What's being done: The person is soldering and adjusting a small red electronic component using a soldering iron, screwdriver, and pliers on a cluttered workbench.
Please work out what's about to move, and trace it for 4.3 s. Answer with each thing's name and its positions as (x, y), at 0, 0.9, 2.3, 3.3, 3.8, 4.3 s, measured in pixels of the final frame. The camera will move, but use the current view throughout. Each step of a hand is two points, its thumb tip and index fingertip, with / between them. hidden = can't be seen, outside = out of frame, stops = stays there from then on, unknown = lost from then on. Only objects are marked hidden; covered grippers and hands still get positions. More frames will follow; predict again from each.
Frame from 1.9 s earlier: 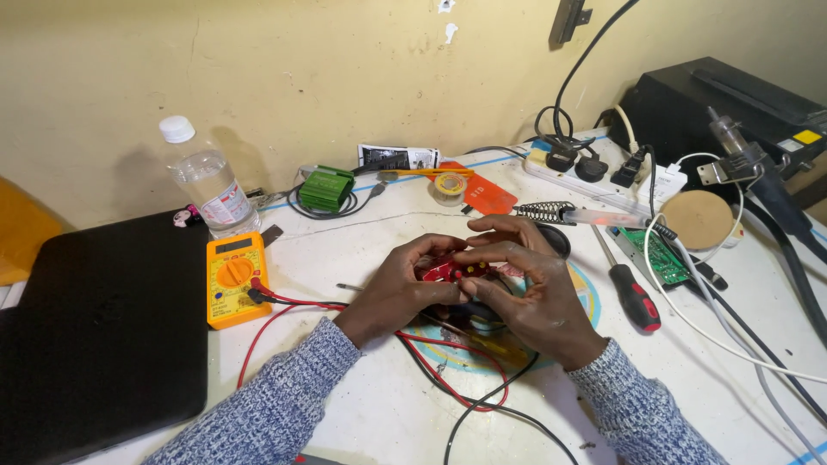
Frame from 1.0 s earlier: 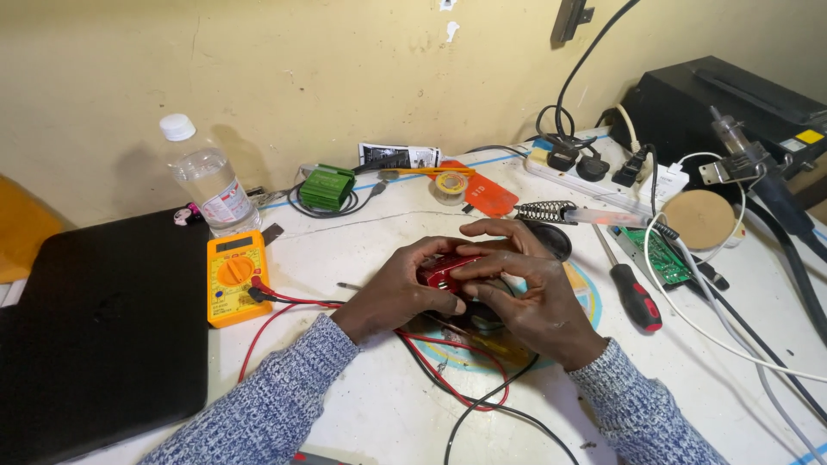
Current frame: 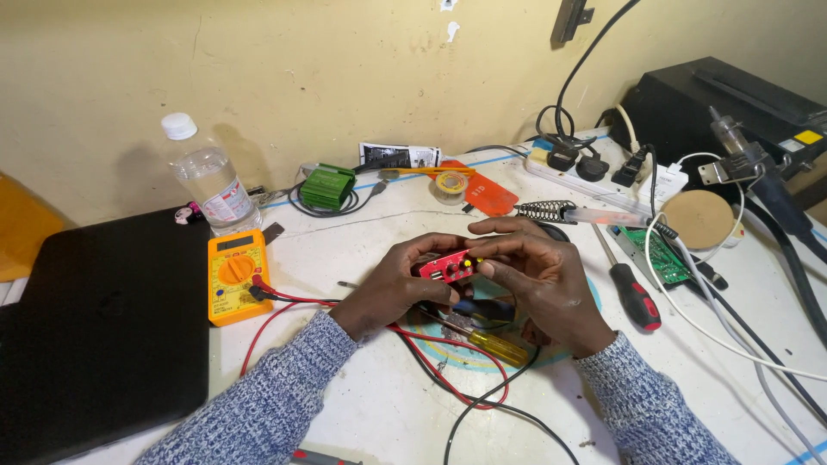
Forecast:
right hand: (479, 264)/(476, 250) (479, 271)/(475, 252) (473, 280)/(478, 248) (479, 264)/(471, 238) (471, 271)/(467, 240) (470, 271)/(469, 236)

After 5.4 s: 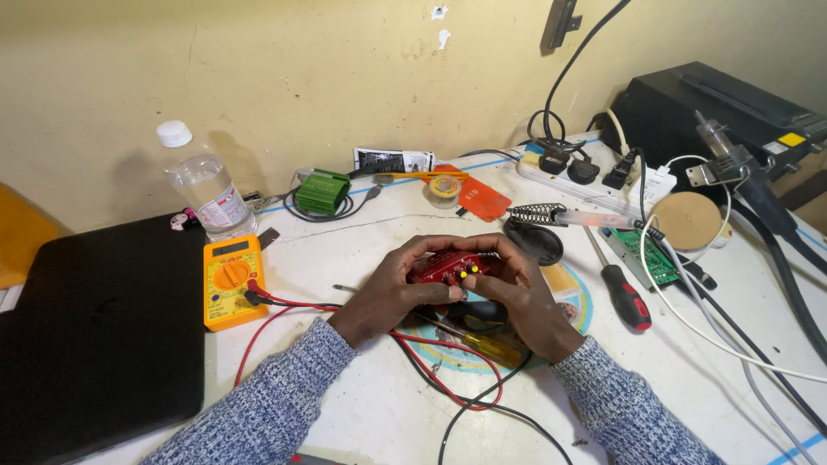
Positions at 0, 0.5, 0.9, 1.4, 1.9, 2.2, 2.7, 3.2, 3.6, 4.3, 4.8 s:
left hand: (464, 294)/(463, 245) (461, 297)/(464, 245) (462, 299)/(462, 241) (458, 297)/(461, 244) (459, 297)/(461, 246) (462, 302)/(461, 245) (455, 307)/(462, 247) (456, 292)/(466, 244) (455, 312)/(464, 250) (449, 307)/(465, 251) (447, 305)/(466, 251)
right hand: (465, 279)/(457, 240) (455, 285)/(453, 242) (464, 277)/(452, 241) (472, 267)/(454, 237) (462, 274)/(453, 238) (454, 280)/(450, 240) (446, 288)/(450, 246) (470, 259)/(469, 240) (474, 261)/(473, 251) (473, 261)/(474, 247) (469, 266)/(469, 254)

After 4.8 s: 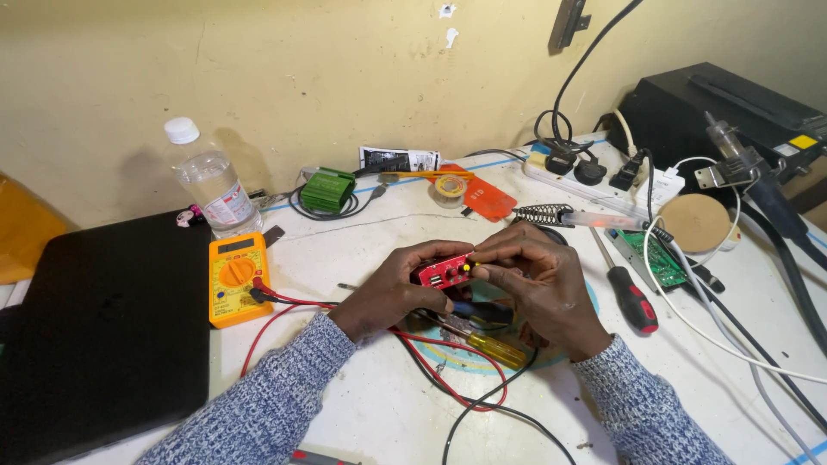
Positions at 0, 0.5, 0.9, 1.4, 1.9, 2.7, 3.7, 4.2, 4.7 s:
small red electronic box with knobs: (443, 271) (447, 270) (444, 271) (444, 270) (450, 266) (462, 255) (454, 244) (446, 241) (429, 227)
left hand: (452, 304)/(472, 250) (452, 305)/(473, 251) (448, 305)/(471, 253) (449, 307)/(473, 253) (452, 306)/(476, 247) (448, 243)/(465, 239) (435, 235)/(449, 229) (427, 229)/(443, 229) (404, 210)/(427, 215)
right hand: (474, 265)/(475, 253) (473, 271)/(472, 246) (479, 267)/(474, 253) (480, 263)/(475, 253) (486, 266)/(481, 231) (482, 262)/(487, 229) (515, 264)/(511, 240) (578, 268)/(557, 262) (560, 263)/(548, 250)

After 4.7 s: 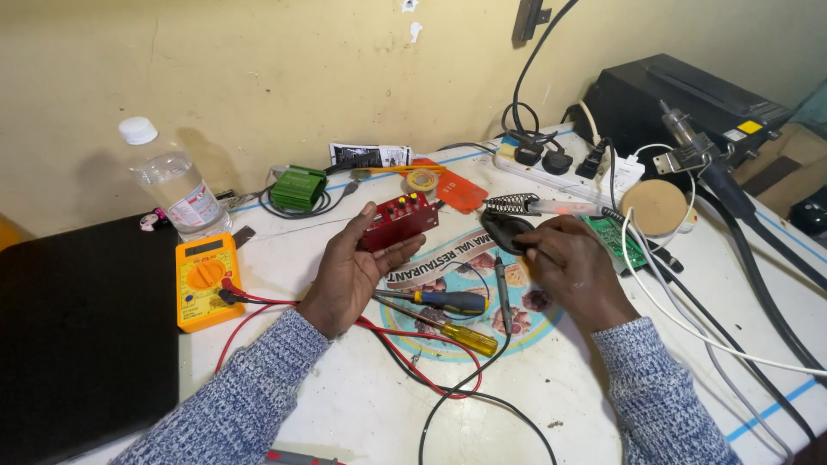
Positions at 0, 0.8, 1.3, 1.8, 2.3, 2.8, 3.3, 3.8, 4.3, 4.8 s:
small red electronic box with knobs: (399, 222) (371, 210) (326, 209) (322, 209) (320, 207) (317, 205) (310, 204) (327, 206) (332, 212) (376, 210)
screwdriver with blue and yellow handle: (426, 298) (432, 288) (467, 257) (410, 281) (407, 285) (402, 301) (406, 312) (415, 310) (434, 286) (463, 265)
left hand: (373, 206)/(398, 210) (354, 203)/(360, 194) (304, 174)/(317, 191) (283, 172)/(312, 193) (278, 174)/(311, 193) (278, 177)/(296, 216) (261, 183)/(295, 205) (304, 178)/(319, 206) (304, 178)/(317, 213) (390, 226)/(367, 201)
right hand: (531, 253)/(519, 241) (439, 295)/(443, 281) (473, 269)/(468, 251) (437, 300)/(418, 274) (439, 302)/(417, 276) (436, 310)/(401, 291) (417, 304)/(391, 296) (414, 320)/(403, 296) (435, 294)/(423, 266) (479, 281)/(452, 247)

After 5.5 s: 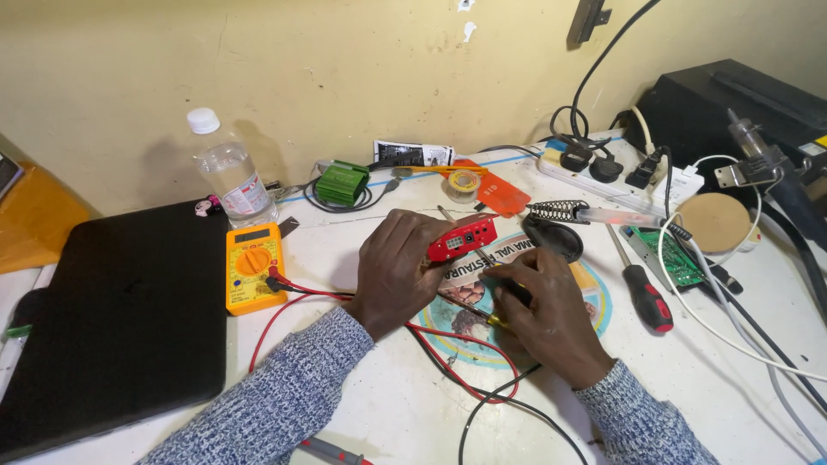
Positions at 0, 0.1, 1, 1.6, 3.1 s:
small red electronic box with knobs: (460, 240) (463, 242) (483, 256) (498, 268) (503, 274)
left hand: (460, 250)/(453, 223) (462, 252)/(455, 226) (498, 291)/(470, 246) (496, 298)/(488, 265) (486, 262)/(473, 222)
right hand: (504, 291)/(486, 271) (504, 281)/(491, 262) (485, 288)/(482, 244) (479, 306)/(487, 236) (486, 296)/(497, 242)

